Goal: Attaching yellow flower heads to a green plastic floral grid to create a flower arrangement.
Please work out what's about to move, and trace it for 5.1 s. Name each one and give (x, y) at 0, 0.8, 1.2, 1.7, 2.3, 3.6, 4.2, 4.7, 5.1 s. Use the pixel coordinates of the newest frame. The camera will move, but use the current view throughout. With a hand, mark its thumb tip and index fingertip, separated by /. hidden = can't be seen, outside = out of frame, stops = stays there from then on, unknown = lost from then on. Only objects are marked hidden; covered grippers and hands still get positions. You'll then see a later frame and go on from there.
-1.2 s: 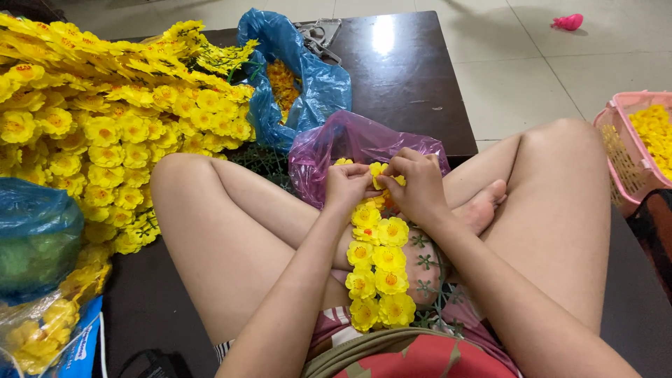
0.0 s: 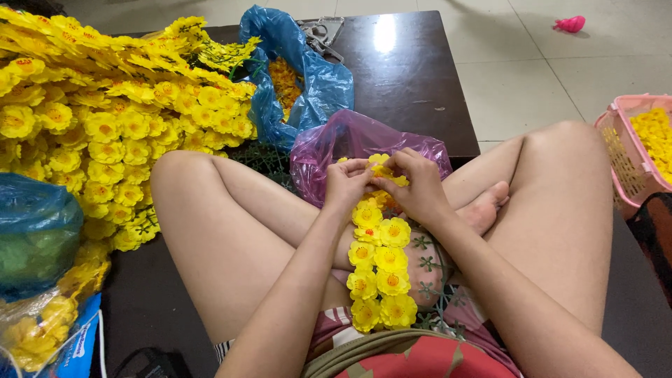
yellow flower head: (380, 169) (381, 170) (382, 167) (384, 168) (391, 163) (387, 182) stops
green plastic grid with yellow flowers: (392, 268) (392, 268) (392, 268) (392, 268) (392, 268) (395, 247) (395, 243) stops
left hand: (377, 163)/(375, 162) (377, 161)/(375, 159) (377, 156)/(376, 152) (382, 161)/(382, 153) (379, 160)/(380, 156) (377, 184)/(373, 174) (379, 184)/(382, 176) (379, 183)/(379, 172) (377, 191)/(377, 177)
right hand: (375, 181)/(386, 171) (378, 178)/(385, 169) (380, 174)/(386, 166) (385, 170)/(393, 167) (381, 162)/(391, 152) (389, 186)/(392, 180) (391, 183)/(398, 176) (389, 185)/(394, 174) (387, 187)/(391, 181)

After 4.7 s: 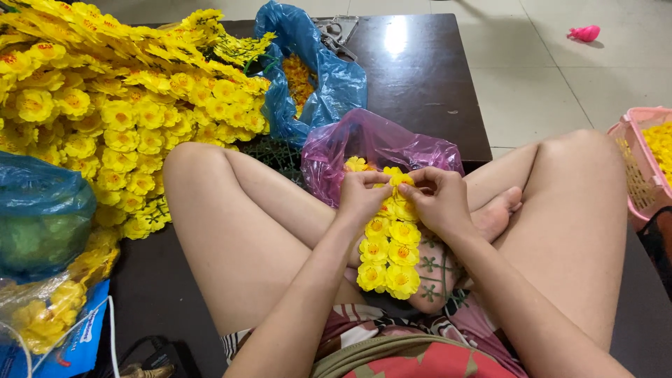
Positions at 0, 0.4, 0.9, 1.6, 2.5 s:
yellow flower head: (397, 183) (395, 183) (392, 185) (406, 192) (416, 211)
green plastic grid with yellow flowers: (400, 244) (399, 244) (392, 245) (411, 254) (438, 277)
left hand: (389, 185)/(389, 173) (387, 192)/(387, 178) (387, 185)/(385, 179) (392, 191)/(392, 189) (335, 186)/(342, 181)
right hand: (399, 187)/(405, 176) (397, 189)/(402, 183) (396, 188)/(401, 184) (409, 174)/(419, 173) (418, 177)/(411, 174)

